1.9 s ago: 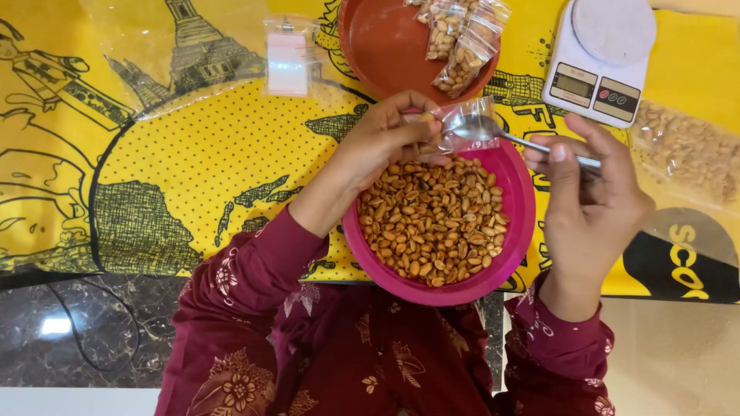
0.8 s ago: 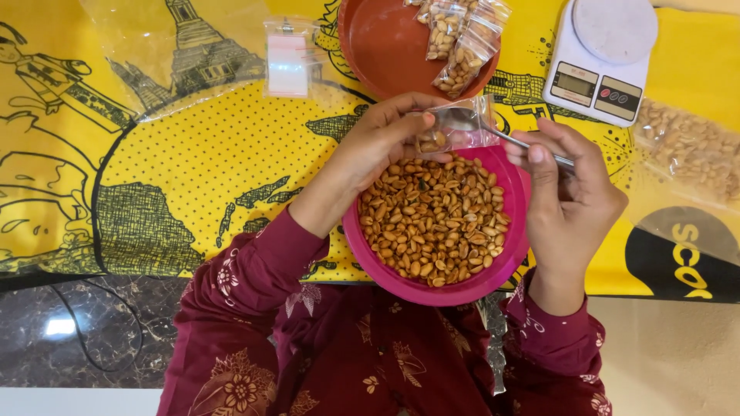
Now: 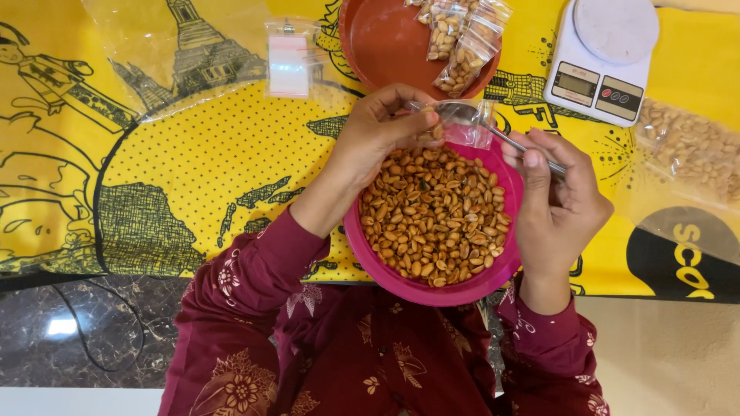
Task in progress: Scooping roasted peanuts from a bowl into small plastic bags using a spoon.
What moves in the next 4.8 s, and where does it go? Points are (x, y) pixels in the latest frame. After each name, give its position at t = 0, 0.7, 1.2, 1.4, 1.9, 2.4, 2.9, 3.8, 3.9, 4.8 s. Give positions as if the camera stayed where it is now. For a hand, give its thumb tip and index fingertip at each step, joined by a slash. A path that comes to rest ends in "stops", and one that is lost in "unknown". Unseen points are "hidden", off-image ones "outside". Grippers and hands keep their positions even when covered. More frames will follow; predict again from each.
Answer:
metal spoon: (504, 139) (496, 137) (493, 135) (493, 136) (501, 141) (492, 173) (478, 166) (450, 177) (454, 177) (534, 136)
small clear zip bag for peanuts: (453, 124) (449, 117) (452, 115) (455, 116) (458, 125) (444, 163) (416, 105) (414, 110) (414, 111) (427, 141)
left hand: (434, 120)/(431, 107) (425, 108)/(426, 92) (426, 113)/(428, 80) (424, 108)/(430, 84) (433, 119)/(436, 108) (444, 150)/(463, 164) (402, 80)/(428, 98) (415, 95)/(440, 97) (417, 100)/(435, 80) (438, 119)/(453, 130)
right hand: (531, 153)/(538, 134) (521, 157)/(524, 141) (519, 154)/(521, 136) (518, 155)/(519, 137) (530, 153)/(532, 140) (517, 183)/(514, 169) (502, 167)/(501, 148) (466, 181)/(452, 158) (475, 179)/(467, 153) (573, 136)/(589, 86)

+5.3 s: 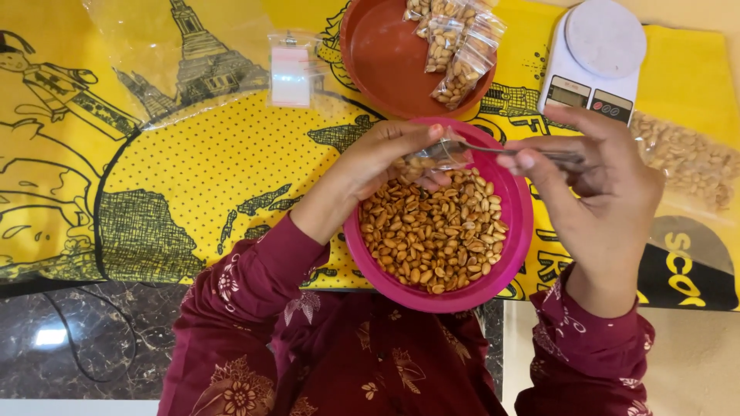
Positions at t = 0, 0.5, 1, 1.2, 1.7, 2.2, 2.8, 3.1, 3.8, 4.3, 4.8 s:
metal spoon: (499, 151) (487, 158) (478, 162) (485, 161) (484, 161) (583, 161) (440, 182) (441, 187) (446, 193) (444, 205) (484, 193)
small clear zip bag for peanuts: (428, 157) (426, 161) (424, 158) (424, 158) (423, 157) (421, 140) (422, 140) (422, 142) (417, 135) stops
left hand: (440, 134)/(458, 149) (439, 135)/(461, 146) (434, 133)/(457, 146) (433, 131)/(459, 144) (431, 130)/(460, 141) (425, 120)/(454, 119) (428, 120)/(447, 96) (430, 126)/(445, 98) (425, 116)/(441, 97) (422, 113)/(437, 100) (423, 115)/(434, 102)
right hand: (517, 154)/(545, 113) (509, 164)/(507, 150) (502, 166)/(497, 153) (509, 166)/(506, 153) (506, 171)/(503, 155) (647, 166)/(656, 158) (463, 182)/(453, 167) (463, 183)/(450, 166) (475, 181)/(463, 156) (466, 198)/(450, 176) (523, 180)/(513, 152)

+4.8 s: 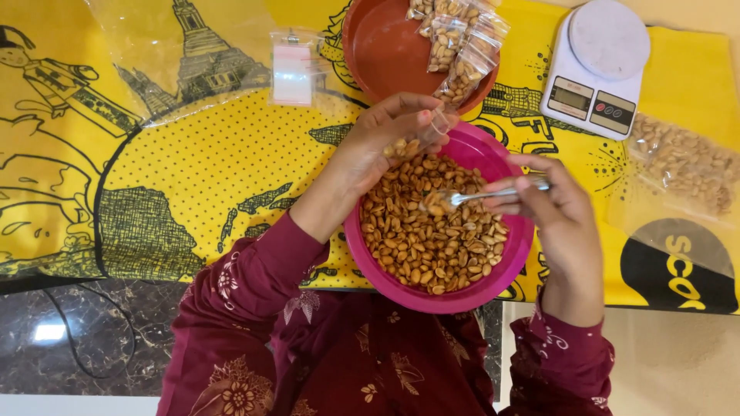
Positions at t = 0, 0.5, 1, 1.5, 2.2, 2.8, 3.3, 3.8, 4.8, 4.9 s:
metal spoon: (486, 194) (550, 130) (490, 137) (567, 165) (486, 194) (556, 147) (506, 141) (494, 150) (454, 165) (450, 170)
small clear zip bag for peanuts: (417, 136) (425, 146) (427, 149) (419, 139) (419, 138) (425, 148) (426, 149) (426, 152) (415, 134) (417, 134)
left hand: (426, 115)/(437, 102) (437, 129)/(450, 122) (435, 121)/(461, 138) (423, 108)/(449, 128) (424, 102)/(448, 122) (436, 124)/(455, 138) (432, 121)/(457, 135) (431, 125)/(458, 140) (417, 101)/(449, 114) (416, 99)/(449, 115)
right hand: (526, 181)/(516, 153) (602, 123)/(602, 101) (522, 135)/(512, 110) (616, 153)/(620, 139) (523, 184)/(514, 163) (611, 139)/(621, 113) (542, 145)/(548, 122) (526, 157)/(527, 146) (474, 160)/(457, 143) (472, 164)/(456, 145)

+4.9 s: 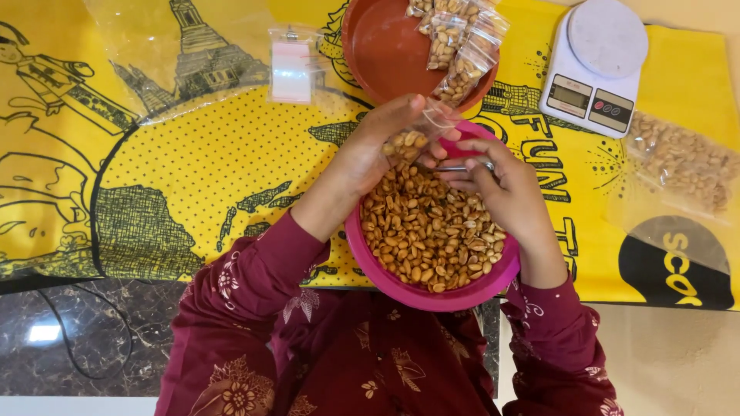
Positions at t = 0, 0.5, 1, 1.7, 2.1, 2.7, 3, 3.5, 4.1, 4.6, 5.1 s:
metal spoon: (451, 169) (457, 178) (554, 137) (533, 138) (510, 142) (492, 151) (570, 138) (442, 168) (453, 180) (535, 165) (484, 188)
small clear zip bag for peanuts: (419, 133) (418, 133) (423, 139) (427, 148) (431, 152) (426, 153) (424, 145) (418, 136) stops
left hand: (419, 97)/(451, 114) (420, 98)/(451, 114) (431, 112)/(457, 123) (432, 119)/(454, 139) (436, 123)/(462, 140) (434, 125)/(463, 140) (431, 120)/(459, 134) (420, 100)/(453, 113) (421, 100)/(450, 115) (428, 111)/(453, 122) (423, 101)/(451, 114)
right hand: (473, 162)/(457, 143) (488, 168)/(474, 140) (610, 128)/(617, 108) (586, 141)/(582, 113) (558, 147)/(548, 125) (530, 154)/(525, 134) (643, 144)/(651, 124) (457, 178)/(443, 161) (485, 174)/(476, 141) (588, 143)/(596, 116) (515, 177)/(514, 149)

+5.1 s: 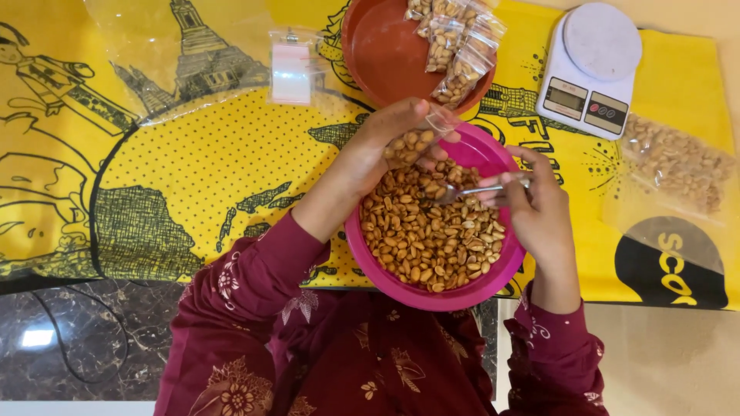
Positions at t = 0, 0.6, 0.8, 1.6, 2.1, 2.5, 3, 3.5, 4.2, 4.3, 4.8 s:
metal spoon: (482, 188) (505, 173) (484, 177) (491, 187) (488, 193) (478, 190) (516, 178) (520, 126) (515, 127) (507, 133) (543, 120)
left hand: (422, 103)/(450, 115) (423, 104)/(449, 118) (424, 104)/(450, 118) (423, 105)/(449, 117) (423, 104)/(450, 114) (425, 104)/(451, 116) (429, 112)/(453, 122) (431, 114)/(452, 130) stops
right hand: (512, 178)/(511, 150) (539, 174)/(535, 149) (515, 176)/(510, 152) (523, 185)/(516, 158) (519, 187)/(519, 155) (507, 186)/(517, 150) (559, 166)/(569, 137) (573, 110)/(590, 79) (552, 123)/(562, 82) (538, 133)/(545, 90) (594, 124)/(609, 88)

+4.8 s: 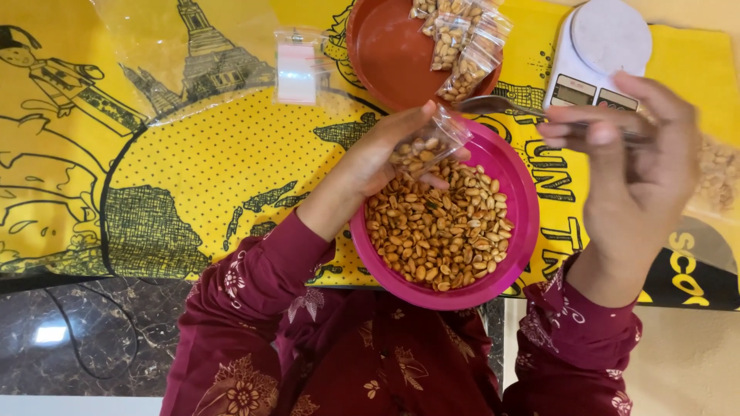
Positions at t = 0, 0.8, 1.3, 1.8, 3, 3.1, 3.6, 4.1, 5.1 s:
metal spoon: (549, 117) (464, 165) (462, 169) (455, 174) (553, 148) (560, 137) (502, 126) (541, 122) (521, 140)
left hand: (431, 113)/(458, 132) (422, 96)/(445, 108) (426, 96)/(446, 111) (425, 96)/(449, 110) (430, 109)/(453, 119) (434, 114)/(461, 125) (436, 116)/(465, 143) (450, 159)/(465, 150) (453, 163)/(466, 165)
right hand: (602, 120)/(617, 84) (495, 158)/(485, 134) (488, 163)/(479, 137) (476, 167)/(468, 140) (604, 133)/(619, 103) (612, 118)/(627, 93) (538, 112)/(534, 80) (596, 114)/(598, 87) (567, 128)/(560, 99)

